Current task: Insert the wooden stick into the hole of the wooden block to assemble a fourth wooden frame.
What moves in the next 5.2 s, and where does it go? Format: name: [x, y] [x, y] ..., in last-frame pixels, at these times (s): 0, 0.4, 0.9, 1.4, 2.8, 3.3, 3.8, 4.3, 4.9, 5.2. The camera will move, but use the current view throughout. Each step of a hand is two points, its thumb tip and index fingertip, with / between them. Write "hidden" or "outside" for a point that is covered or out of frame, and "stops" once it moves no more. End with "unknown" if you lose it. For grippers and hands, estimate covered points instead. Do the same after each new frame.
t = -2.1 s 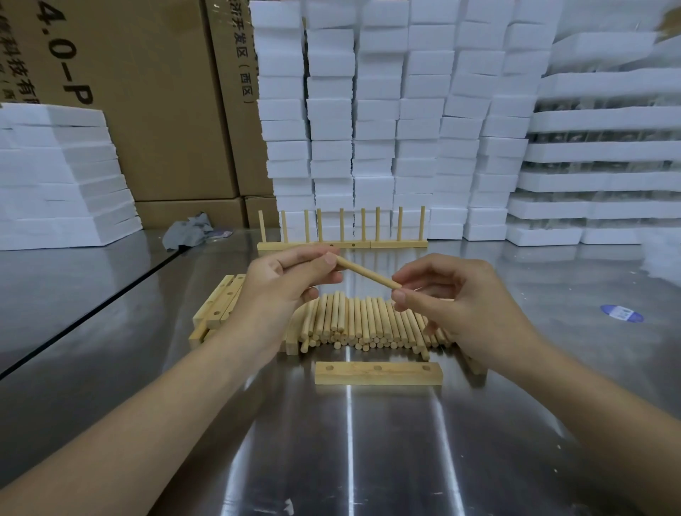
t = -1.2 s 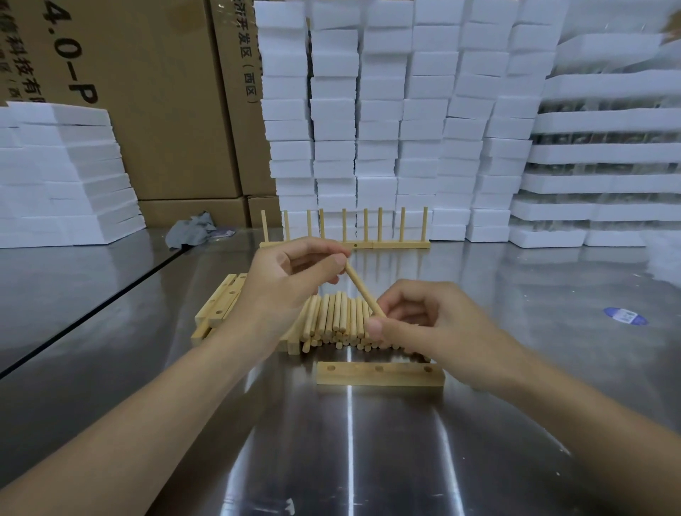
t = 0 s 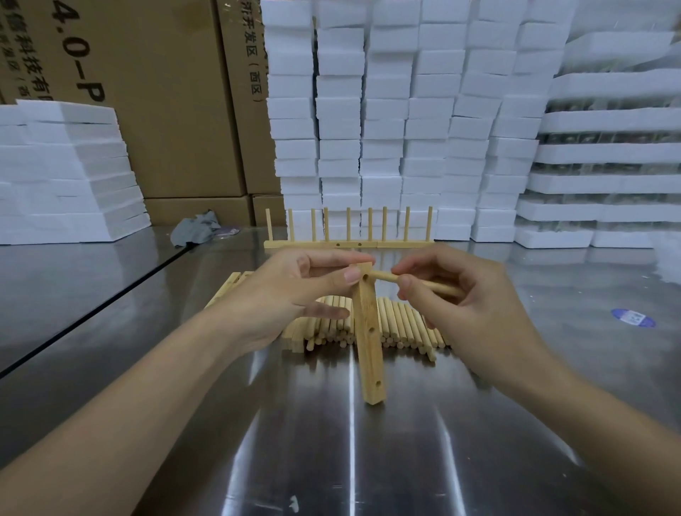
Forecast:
wooden block with three holes: [368, 332] [364, 327] [356, 325] [355, 326] [347, 261] [346, 251] [308, 300] [307, 305] [306, 312] [317, 320]
round wooden stick: [415, 283] [411, 288] [416, 295] [400, 290] [386, 279] [395, 268] [303, 224] [305, 229] [307, 232] [320, 240]
round wooden stick: hidden hidden hidden hidden hidden hidden hidden hidden [440, 311] [410, 280]
left hand: [358, 271]/[371, 261] [365, 270]/[371, 255] [370, 276]/[379, 258] [376, 275]/[385, 259] [367, 249]/[367, 274] [374, 237]/[374, 245] [297, 244]/[325, 265] [301, 249]/[324, 269] [303, 250]/[323, 270] [314, 257]/[333, 280]
right hand: [403, 280]/[396, 277] [386, 290]/[391, 283] [385, 284]/[391, 293] [403, 266]/[396, 305] [401, 271]/[406, 322] [409, 249]/[409, 291] [415, 298]/[411, 300] [401, 345]/[398, 320] [412, 308]/[411, 295] [443, 244]/[442, 241]

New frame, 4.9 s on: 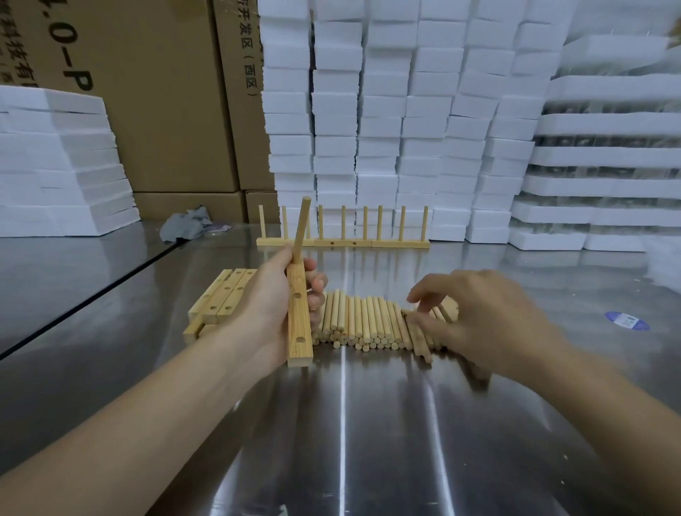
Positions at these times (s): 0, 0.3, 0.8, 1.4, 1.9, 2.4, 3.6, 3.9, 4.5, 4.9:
wooden block with three holes: [299, 311] [310, 319] [313, 317] [296, 303] [302, 307] [337, 342] [341, 334] [340, 334] [338, 335] [338, 341]
round wooden stick: [301, 229] [315, 236] [317, 232] [291, 216] [310, 220] [348, 254] [390, 266] [399, 270] [394, 273] [394, 275]
round wooden stick: [436, 312] [406, 279] [370, 275] [367, 267] [379, 278] [377, 313] [383, 327] [355, 324] [354, 326] [368, 328]
left hand: [296, 247]/[317, 268] [307, 254]/[327, 278] [307, 242]/[330, 266] [282, 225]/[310, 248] [293, 225]/[319, 252] [330, 260]/[350, 289] [340, 251]/[357, 287] [345, 243]/[367, 271] [344, 247]/[363, 279] [344, 248]/[364, 278]
right hand: [408, 308]/[407, 294] [441, 243]/[440, 239] [418, 265]/[418, 249] [403, 284]/[402, 272] [399, 296]/[399, 282] [374, 317]/[358, 307] [358, 328]/[358, 327] [362, 314]/[374, 356] [358, 328]/[384, 360] [362, 325]/[372, 353]

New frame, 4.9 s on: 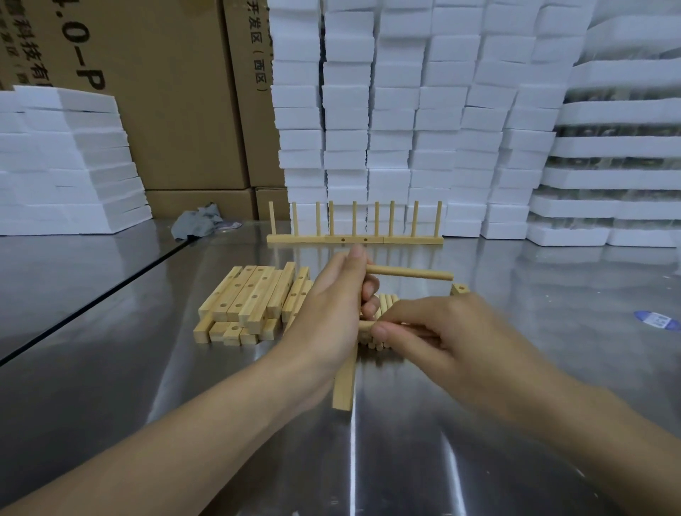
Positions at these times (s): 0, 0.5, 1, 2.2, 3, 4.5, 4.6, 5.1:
wooden block with three holes: [351, 340] [346, 355] [347, 340] [345, 350] [336, 322] [291, 303] stops
round wooden stick: [410, 272] [417, 288] [411, 272] [419, 283] [394, 244] [304, 238] [304, 238] [306, 243]
round wooden stick: [383, 328] [371, 333] [366, 324] [401, 339] [393, 301] [320, 260] [320, 260] [321, 266]
left hand: [357, 244]/[379, 276] [368, 253]/[384, 284] [357, 238]/[379, 270] [375, 241]/[386, 284] [341, 226]/[354, 265] [281, 244]/[300, 261] stops
right hand: [377, 325]/[387, 354] [372, 323]/[377, 368] [374, 321]/[386, 362] [400, 285]/[398, 296] [474, 204]/[435, 238] [443, 345]/[440, 344] [439, 348]/[438, 341] [449, 348]/[440, 339]

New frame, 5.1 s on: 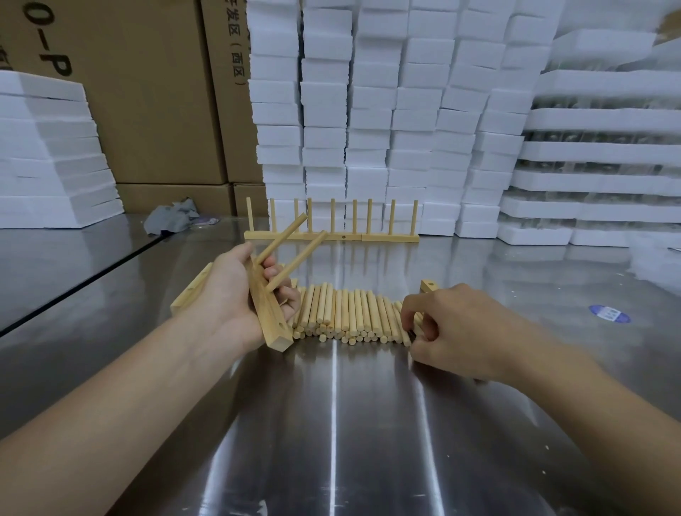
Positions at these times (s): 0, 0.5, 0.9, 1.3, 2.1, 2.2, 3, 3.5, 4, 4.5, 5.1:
wooden block with three holes: [266, 303] [265, 302] [266, 302] [266, 303] [267, 304] [266, 302] [285, 301] [283, 299] [306, 304] [300, 304] [329, 252]
round wooden stick: [281, 238] [280, 239] [279, 236] [279, 238] [281, 239] [280, 238] [306, 226] [313, 220] [369, 243] [352, 235] [384, 214]
round wooden stick: [296, 261] [294, 262] [295, 260] [297, 260] [298, 262] [296, 261] [324, 260] [330, 266] [363, 303] [354, 292] [383, 268]
round wooden stick: [419, 328] [414, 285] [393, 246] [386, 249] [381, 292] [381, 289] [340, 313] [331, 327] [321, 360] [317, 356] [343, 326]
left hand: [258, 244]/[275, 261] [258, 245]/[274, 261] [255, 244]/[272, 259] [255, 245]/[272, 260] [255, 245]/[274, 262] [254, 244]/[273, 262] [272, 229]/[291, 256] [271, 208]/[291, 243] [313, 205]/[323, 249] [307, 206]/[318, 243] [336, 232]/[357, 258]
right hand: [418, 340]/[410, 331] [416, 289]/[398, 285] [382, 299]/[381, 271] [378, 297]/[380, 282] [396, 253]/[363, 253] [397, 250]/[364, 250] [366, 306]/[361, 294] [351, 315]/[356, 331] [325, 333]/[340, 390] [320, 339]/[334, 375] [337, 306]/[340, 352]

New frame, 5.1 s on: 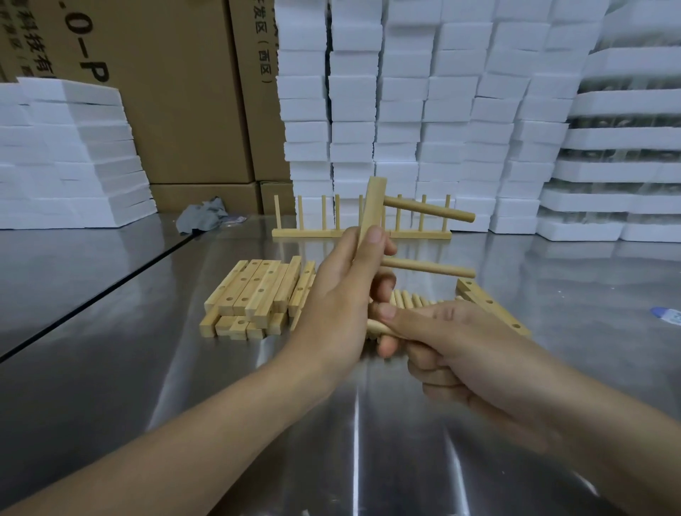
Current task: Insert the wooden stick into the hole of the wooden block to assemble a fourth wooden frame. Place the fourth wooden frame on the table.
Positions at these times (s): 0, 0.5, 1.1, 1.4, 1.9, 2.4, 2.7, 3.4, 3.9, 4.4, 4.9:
wooden block with three holes: [368, 250] [365, 255] [361, 255] [370, 264] [476, 250] hidden hidden hidden [483, 235] stops
round wooden stick: [429, 209] [419, 211] [344, 179] [338, 199] [447, 223] hidden hidden hidden [460, 213] stops
round wooden stick: [428, 267] [422, 269] [395, 203] [389, 210] [480, 222] hidden hidden hidden [484, 213] stops
round wooden stick: [385, 329] [384, 333] [440, 242] [442, 230] [515, 224] hidden hidden hidden [508, 215] stops
left hand: [377, 229]/[398, 256] [374, 237]/[388, 274] [366, 227]/[348, 204] [380, 249]/[378, 253] [418, 302]/[433, 302] unknown
right hand: [378, 308]/[382, 356] [377, 315]/[385, 356] [406, 284]/[401, 276] [427, 273]/[418, 267] [508, 253]/[507, 249] unknown

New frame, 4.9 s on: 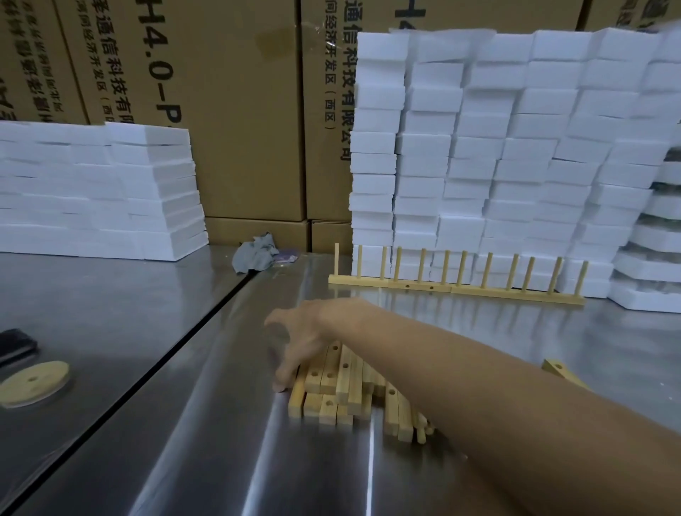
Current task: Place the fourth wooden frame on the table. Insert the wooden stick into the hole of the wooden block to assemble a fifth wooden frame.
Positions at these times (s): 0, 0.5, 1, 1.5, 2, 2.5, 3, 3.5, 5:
wooden block with three holes: hidden hidden hidden [508, 361] [488, 360] [452, 359] [405, 351] [403, 351] [418, 334]

